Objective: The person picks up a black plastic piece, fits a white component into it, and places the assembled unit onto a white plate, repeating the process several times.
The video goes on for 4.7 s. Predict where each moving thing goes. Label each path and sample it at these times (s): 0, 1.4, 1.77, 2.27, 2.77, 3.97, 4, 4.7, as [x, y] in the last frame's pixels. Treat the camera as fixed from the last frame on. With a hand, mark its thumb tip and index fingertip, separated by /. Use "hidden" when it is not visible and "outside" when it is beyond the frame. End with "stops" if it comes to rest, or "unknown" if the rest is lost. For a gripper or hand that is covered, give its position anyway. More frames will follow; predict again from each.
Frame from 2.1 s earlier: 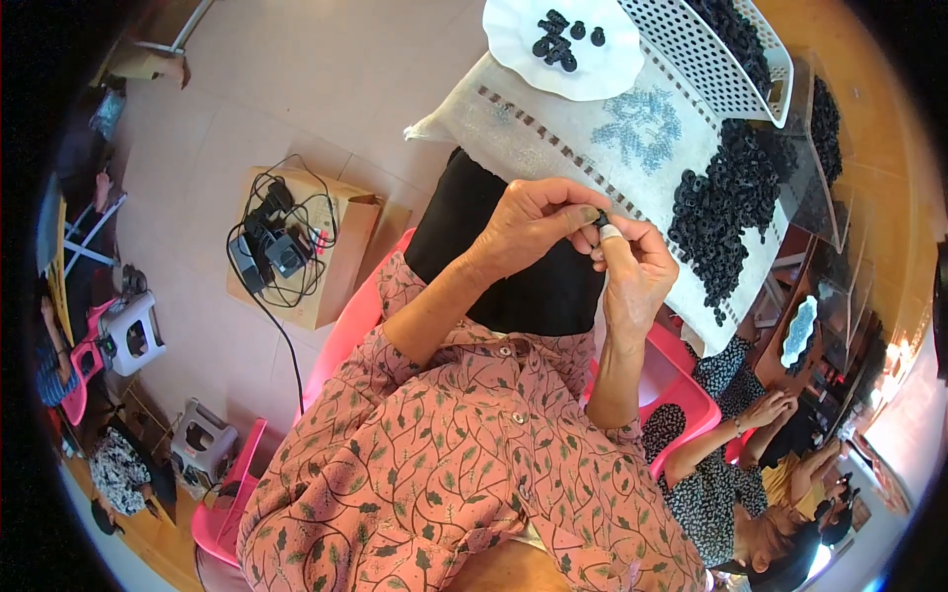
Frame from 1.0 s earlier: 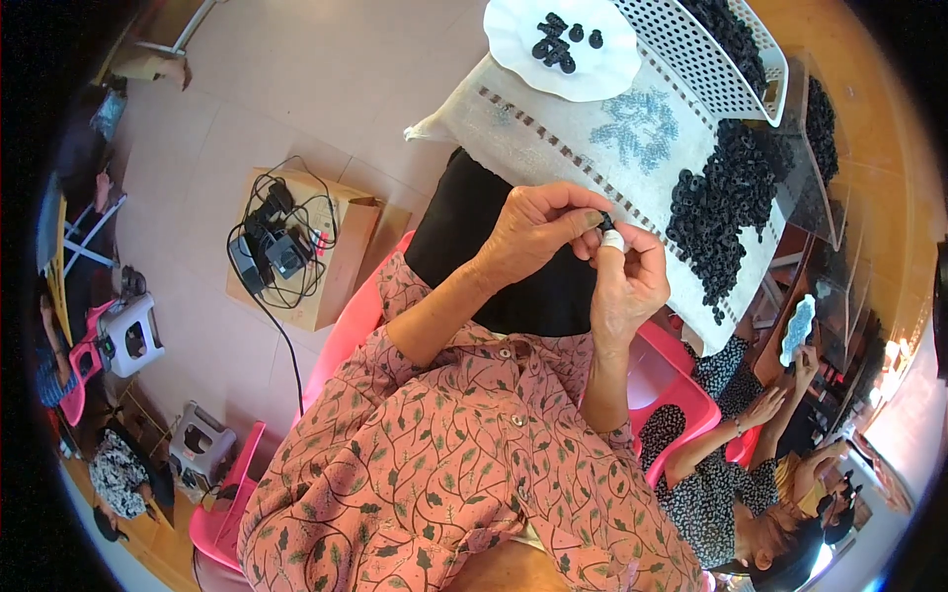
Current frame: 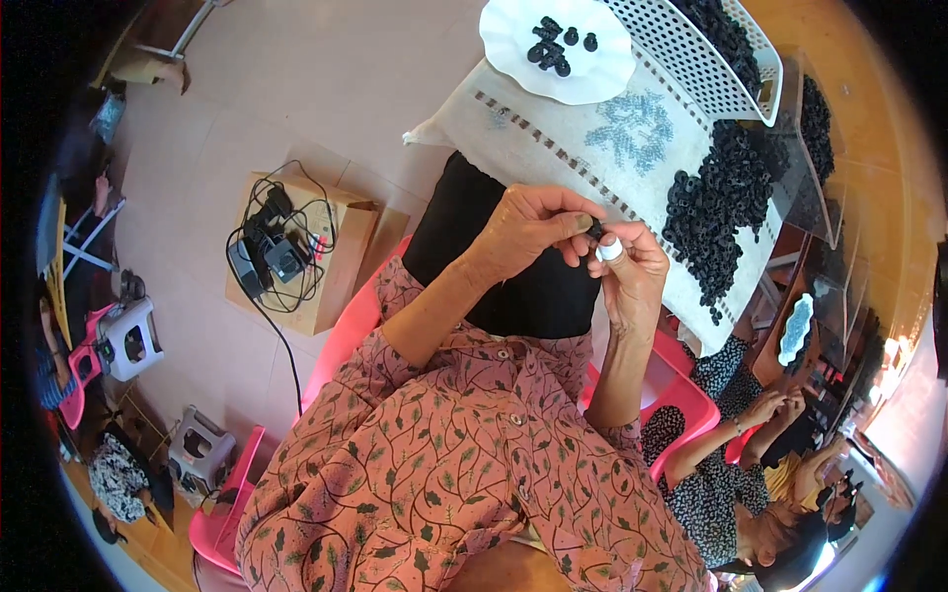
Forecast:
black plastic piece: [595, 229] [599, 228] [607, 243] [604, 238] [601, 241] [607, 228] [606, 228] [559, 64]
left hand: [585, 219]/[599, 218] [590, 221]/[601, 219] [596, 236]/[606, 236] [597, 230]/[608, 229] [591, 229]/[604, 232] [599, 224]/[613, 219] [596, 222]/[610, 217] [562, 81]/[556, 70]
right hand: [609, 236]/[608, 230] [618, 236]/[612, 228] [624, 245]/[616, 242] [620, 245]/[614, 247] [619, 249]/[614, 251] [621, 235]/[619, 238] [621, 234]/[617, 236] [568, 246]/[559, 241]

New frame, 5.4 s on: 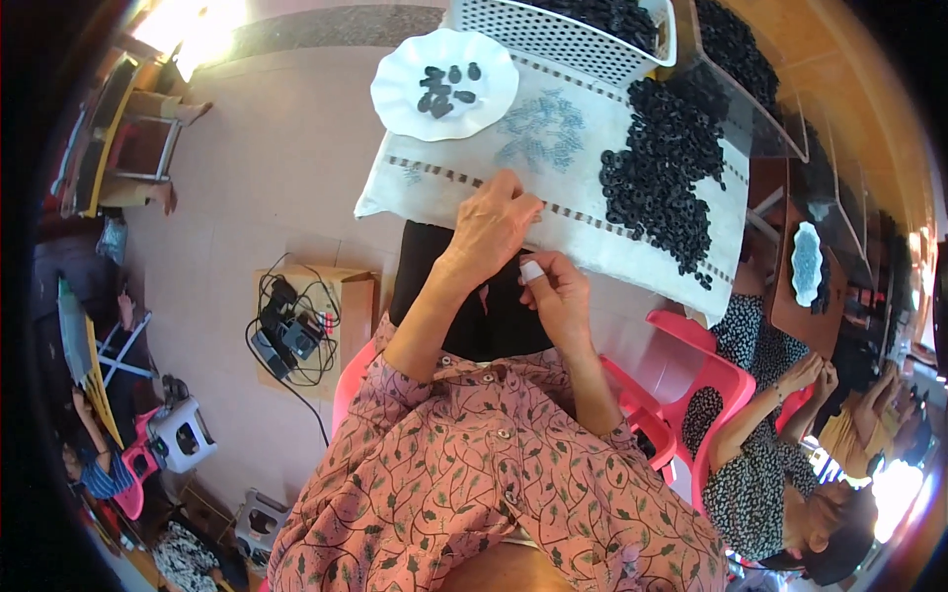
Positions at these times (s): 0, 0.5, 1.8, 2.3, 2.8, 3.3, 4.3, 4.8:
black plastic piece: hidden [615, 219] [587, 220] [576, 230] [574, 225] [567, 227] hidden hidden
left hand: [529, 213]/[533, 205] [520, 206]/[524, 201] [552, 224]/[559, 220] [548, 222]/[557, 219] [556, 226]/[563, 221] [550, 227]/[557, 220] [556, 241]/[559, 237] [549, 231]/[553, 232]
right hand: [528, 267]/[524, 264] [621, 238]/[625, 223] [597, 229]/[595, 216] [583, 237]/[579, 222] [585, 232]/[581, 221] [575, 236]/[575, 223] [565, 252]/[554, 242] [605, 247]/[605, 233]

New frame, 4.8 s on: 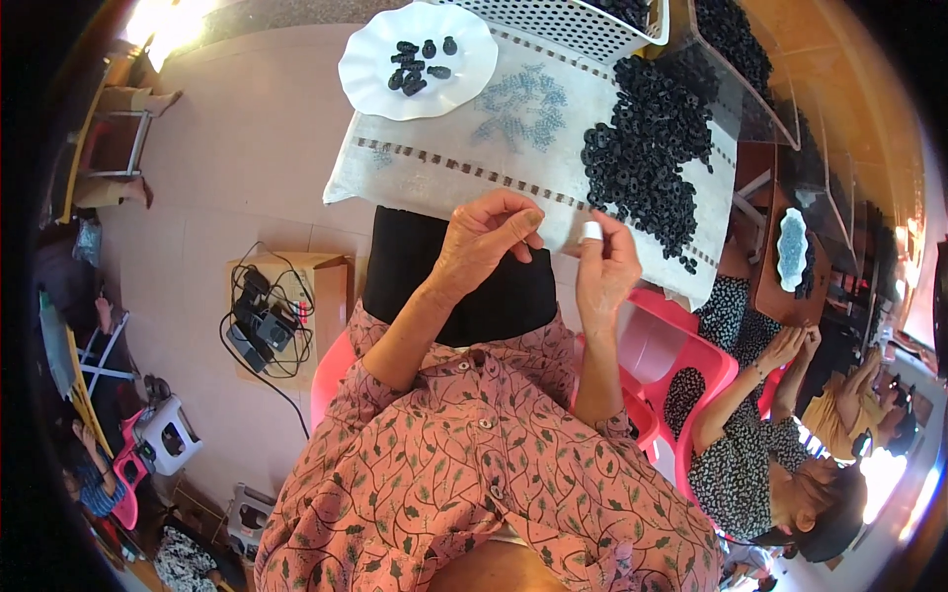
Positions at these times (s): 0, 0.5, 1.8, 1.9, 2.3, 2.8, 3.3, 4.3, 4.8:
small black plastic insert: hidden [600, 210] [593, 218] [588, 219] [554, 214] [551, 215] [541, 212] stops
left hand: [534, 216]/[538, 217] [531, 211]/[540, 218] [524, 208]/[544, 198] [526, 211]/[544, 198] [527, 212]/[540, 194] [524, 209]/[543, 199] [515, 197]/[537, 198] [526, 204]/[539, 206] [528, 212]/[533, 211]
right hand: [591, 231]/[591, 217] [605, 223]/[610, 213] [598, 231]/[600, 223] [592, 231]/[594, 222] [559, 227]/[563, 210] [559, 228]/[560, 214] [550, 224]/[550, 210] [550, 228]/[553, 217] [545, 230]/[548, 223]

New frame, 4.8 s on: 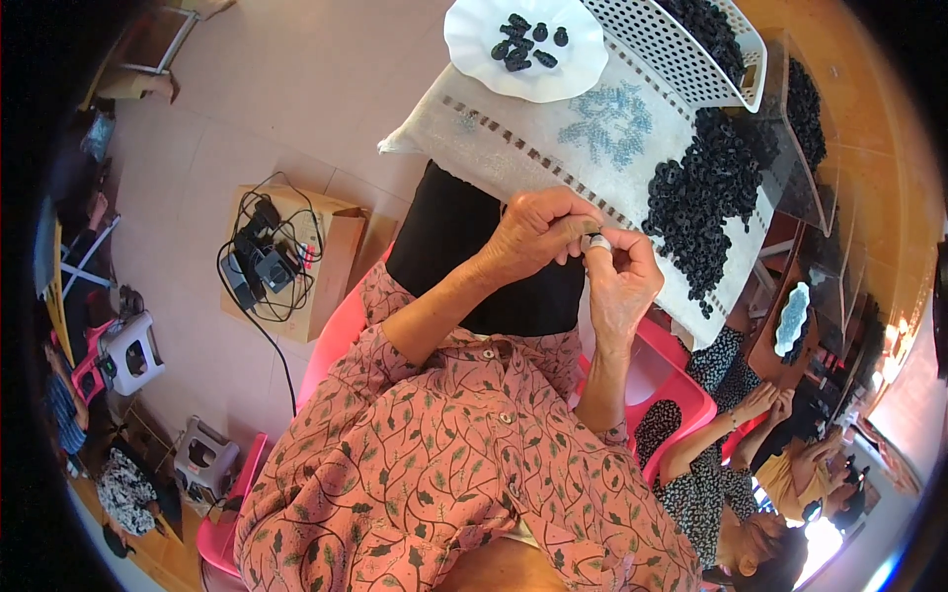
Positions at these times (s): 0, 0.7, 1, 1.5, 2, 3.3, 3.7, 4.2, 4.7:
left hand: [592, 224]/[596, 223] [591, 215]/[596, 222] [593, 222]/[595, 224] [585, 205]/[589, 215] [578, 199]/[590, 209] [589, 218]/[588, 220] [582, 212]/[586, 218] stops
right hand: [598, 243]/[603, 238] [602, 238]/[604, 237] [602, 234]/[601, 233] [601, 233]/[596, 221] [602, 237]/[599, 226] [595, 237]/[597, 237] [601, 239]/[598, 223] stops

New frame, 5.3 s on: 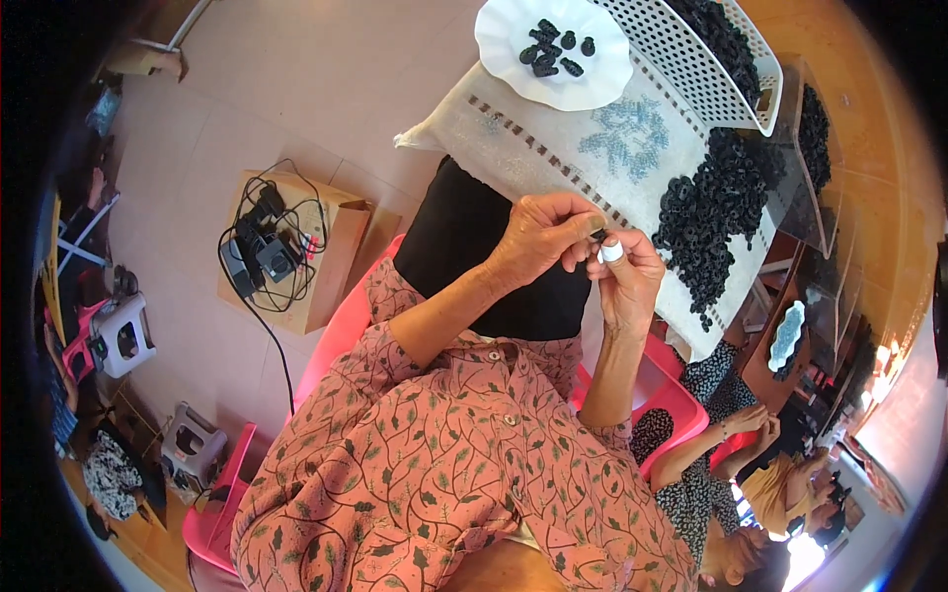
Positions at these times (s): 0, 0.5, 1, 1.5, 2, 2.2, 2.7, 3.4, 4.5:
black plastic piece: [598, 235] [599, 225] [576, 153] [569, 70] stops
left hand: [595, 219]/[599, 227] [594, 210]/[601, 220] [568, 144]/[569, 142] [549, 100]/[548, 89] [576, 157]/[575, 143] [587, 160]/[589, 153] [596, 174]/[602, 181] [616, 227]/[621, 229] [628, 189]/[639, 191]
right hand: [610, 242]/[608, 237] [613, 234]/[610, 231] [569, 258]/[564, 241] [552, 262]/[548, 246] [546, 263]/[542, 249] [546, 262]/[542, 248] [548, 268]/[543, 254] [648, 253]/[656, 245] [635, 241]/[647, 230]

